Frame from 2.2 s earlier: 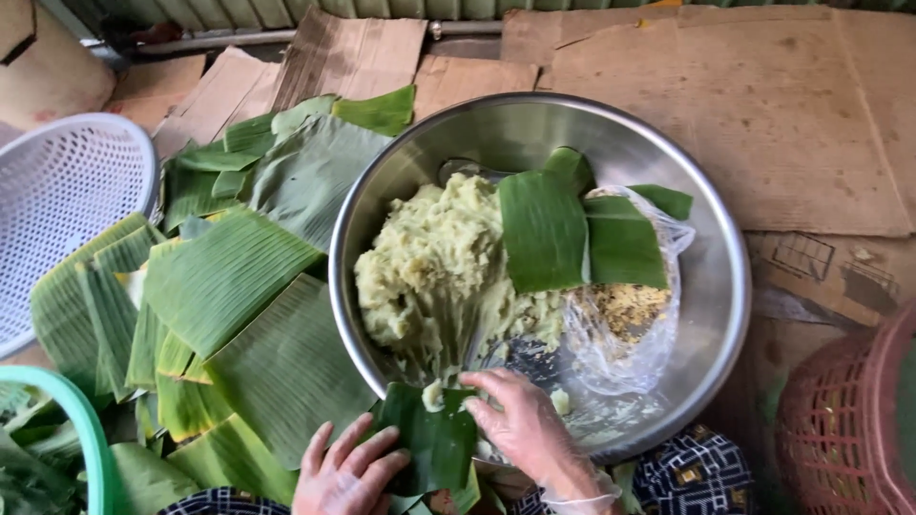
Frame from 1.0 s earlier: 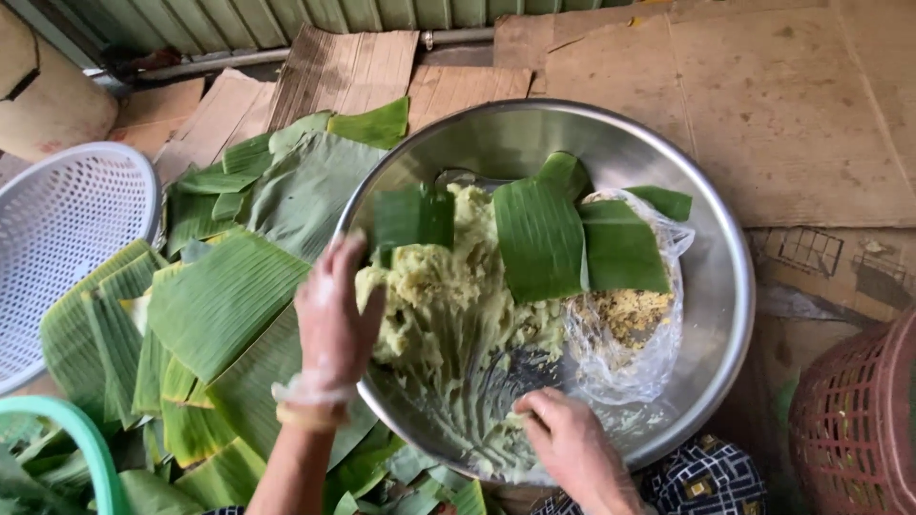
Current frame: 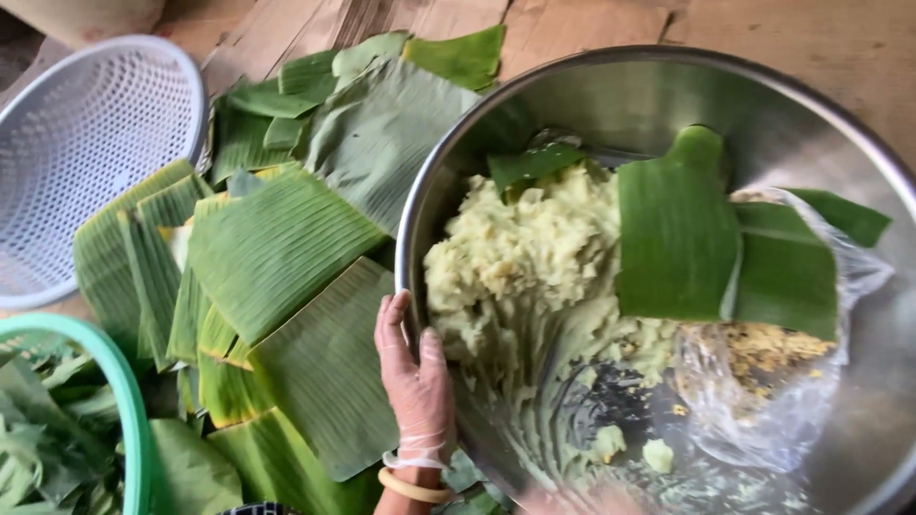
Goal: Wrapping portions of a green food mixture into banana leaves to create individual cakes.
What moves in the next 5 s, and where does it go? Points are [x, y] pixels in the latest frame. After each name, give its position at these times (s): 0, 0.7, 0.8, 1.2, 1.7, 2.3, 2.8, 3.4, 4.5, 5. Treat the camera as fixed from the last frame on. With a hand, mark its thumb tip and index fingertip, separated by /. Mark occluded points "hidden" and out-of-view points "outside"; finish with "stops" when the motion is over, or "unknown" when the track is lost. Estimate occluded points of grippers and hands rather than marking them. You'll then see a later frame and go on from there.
small dark green banana leaf piece: [534, 164] [534, 164] [534, 164] [534, 164] [534, 164] [534, 164] [492, 228] [488, 239] stops
pale green dough portion: hidden hidden hidden hidden hidden hidden hidden hidden [521, 393] [565, 413]
left hand: [435, 337]/[405, 292] [419, 336]/[390, 293] [422, 333]/[392, 289] [426, 333]/[396, 287] [425, 339]/[391, 290] [427, 337]/[396, 290] [429, 338]/[399, 290] [427, 337]/[399, 288] [497, 358]/[540, 335] [573, 404]/[587, 366]

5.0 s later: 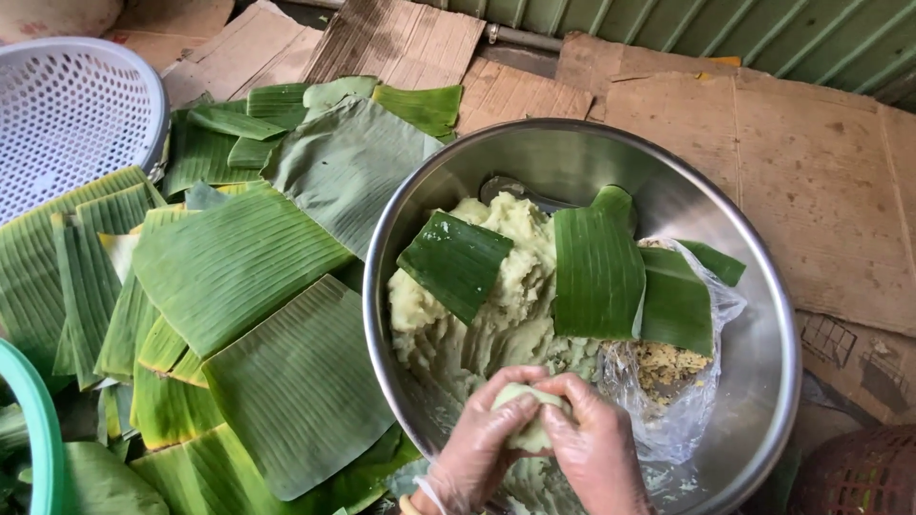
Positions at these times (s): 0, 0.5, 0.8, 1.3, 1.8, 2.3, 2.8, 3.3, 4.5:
pale green dough portion: [527, 416] [535, 415] [501, 399] [510, 389] [511, 397] [512, 394] [517, 389] [508, 395] [497, 403]
left hand: [538, 404]/[545, 374] [551, 427]/[553, 381] [510, 381]/[514, 356] [531, 395]/[520, 351] [517, 386]/[524, 360] [513, 379]/[524, 365] [489, 361]/[528, 357] [502, 375]/[514, 354] [490, 374]/[493, 354]
right hand: [546, 418]/[539, 402] [562, 426]/[558, 410] [647, 423]/[630, 402] [637, 368]/[633, 362] [644, 383]/[636, 375] [646, 379]/[627, 367] [541, 403]/[527, 389] [524, 396]/[525, 376] [504, 434]/[497, 410]

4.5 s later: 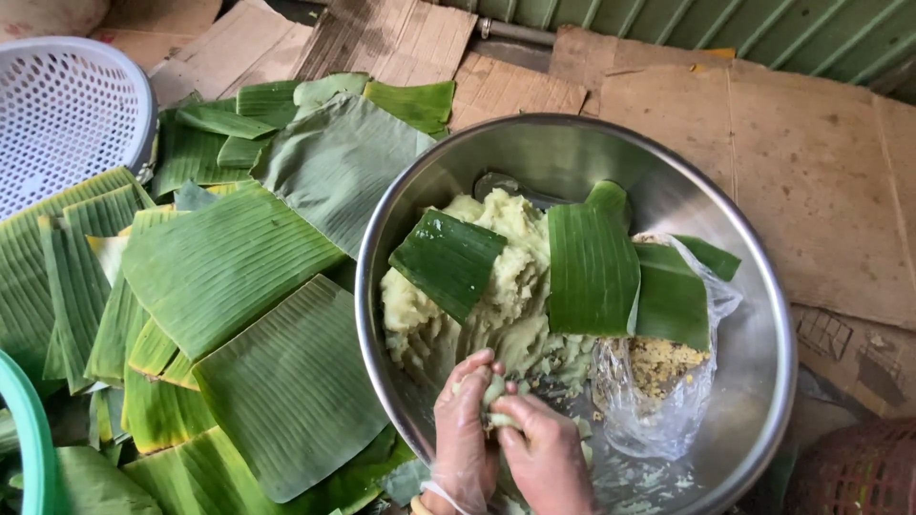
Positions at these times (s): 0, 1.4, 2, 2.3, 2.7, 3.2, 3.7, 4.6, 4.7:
small dark green banana leaf piece: [448, 262] [483, 283] [474, 395] [480, 379] [492, 394] [482, 412] [496, 403] [503, 423] [507, 422]
pale green dough portion: [495, 402] [550, 451] [474, 407] [479, 390] [485, 370] [472, 387] hidden hidden hidden
left hand: [487, 374]/[490, 354] [488, 292]/[480, 275] [426, 375]/[462, 361] [442, 363]/[478, 383] [430, 358]/[479, 361] [444, 357]/[477, 390] [476, 376]/[485, 370] [467, 384]/[476, 342] [480, 385]/[487, 360]
right hand: [502, 434]/[495, 410] [544, 450]/[537, 419] [499, 427]/[495, 370] [498, 444]/[476, 386] [507, 467]/[481, 410] [513, 429]/[524, 381] [491, 440]/[502, 401] [521, 427]/[515, 417] [521, 431]/[522, 399]

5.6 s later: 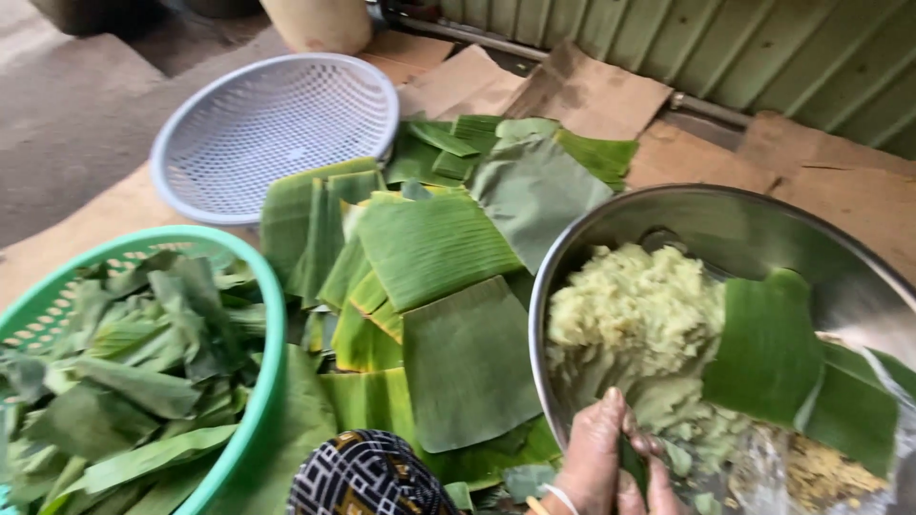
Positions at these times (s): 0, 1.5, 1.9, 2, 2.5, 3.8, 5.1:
pale green dough portion: hidden hidden hidden hidden hidden outside [644, 425]
right hand: [618, 477]/[633, 444] [341, 460]/[333, 383] [674, 403]/[672, 361] [676, 426]/[669, 399] [667, 485]/[639, 441] outside [799, 507]/[777, 459]

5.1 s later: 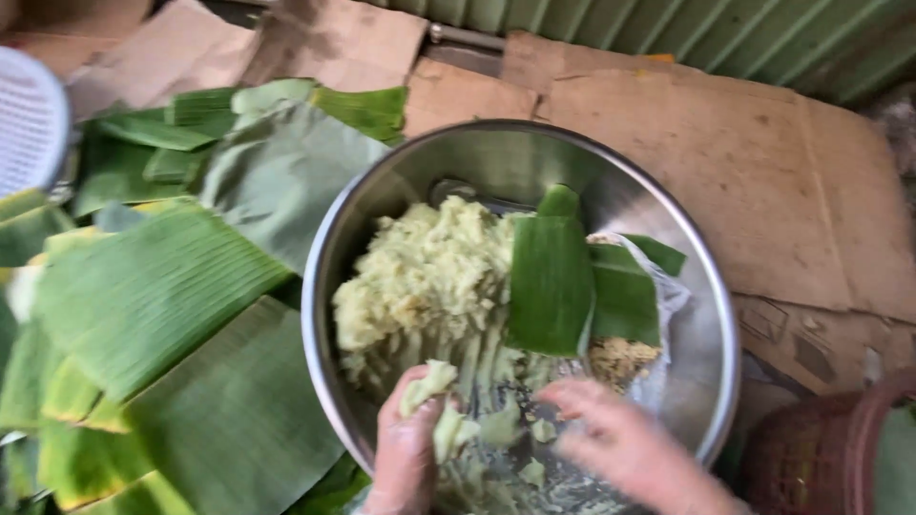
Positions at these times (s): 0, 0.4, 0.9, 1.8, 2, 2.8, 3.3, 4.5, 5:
pale green dough portion: [437, 405] [455, 404] [474, 415] [434, 403] [444, 412] [461, 402] [420, 413] [471, 435] [468, 420]
left hand: [440, 393]/[439, 369] [455, 386]/[460, 377] [472, 421]/[481, 358] [408, 373]/[452, 357] [409, 366]/[457, 353] [396, 383]/[425, 335] [430, 383]/[423, 341] [450, 381]/[481, 392] [434, 387]/[471, 355]
right hand: [570, 427]/[552, 387] [602, 384]/[599, 391] [578, 389]/[568, 385] [449, 412]/[435, 387] [455, 420]/[443, 402] [479, 404]/[470, 351] [411, 391]/[418, 335] [519, 391]/[516, 373] [456, 435]/[461, 385]

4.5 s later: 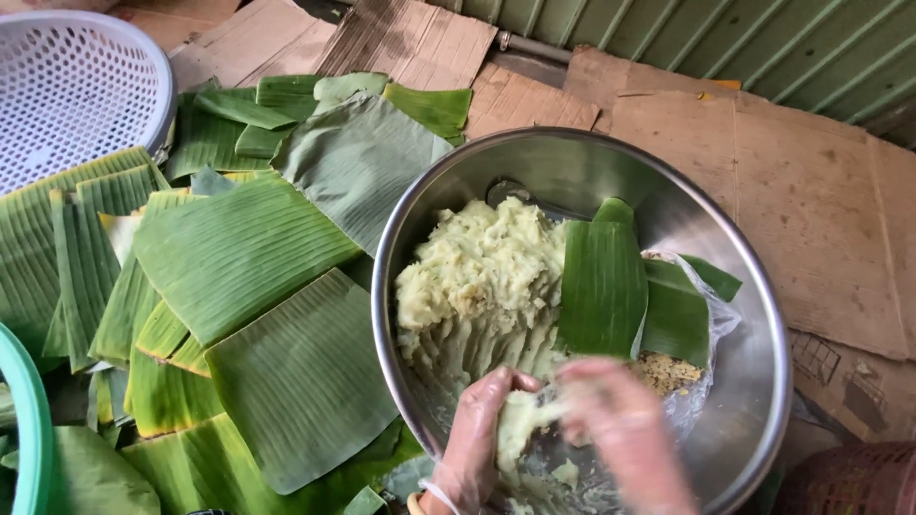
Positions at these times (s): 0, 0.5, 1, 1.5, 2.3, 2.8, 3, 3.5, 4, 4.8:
larger green banana leaf piece: [603, 289] [603, 289] [603, 289] [603, 289] [607, 286] [540, 367] [525, 370] [529, 370] [490, 380] [485, 382]
pale green dough portion: [521, 425] [516, 411] [594, 373] [564, 334] [606, 314] [551, 407] [569, 453] hidden hidden hidden
left hand: [504, 371]/[533, 386] [495, 373]/[525, 350] [493, 363]/[515, 348] [493, 367]/[517, 352] [498, 375]/[521, 362] [532, 404]/[542, 368] [494, 375]/[514, 377] [486, 374]/[504, 360] [484, 369]/[507, 372] [466, 354]/[512, 357]
right hand: [575, 389]/[571, 372] [500, 426]/[510, 378] [583, 380]/[589, 342] [603, 324]/[596, 301] [600, 322]/[605, 288] [548, 416]/[541, 369] [583, 463]/[561, 409] [503, 415]/[511, 361] [496, 441]/[491, 377] [496, 460]/[485, 398]

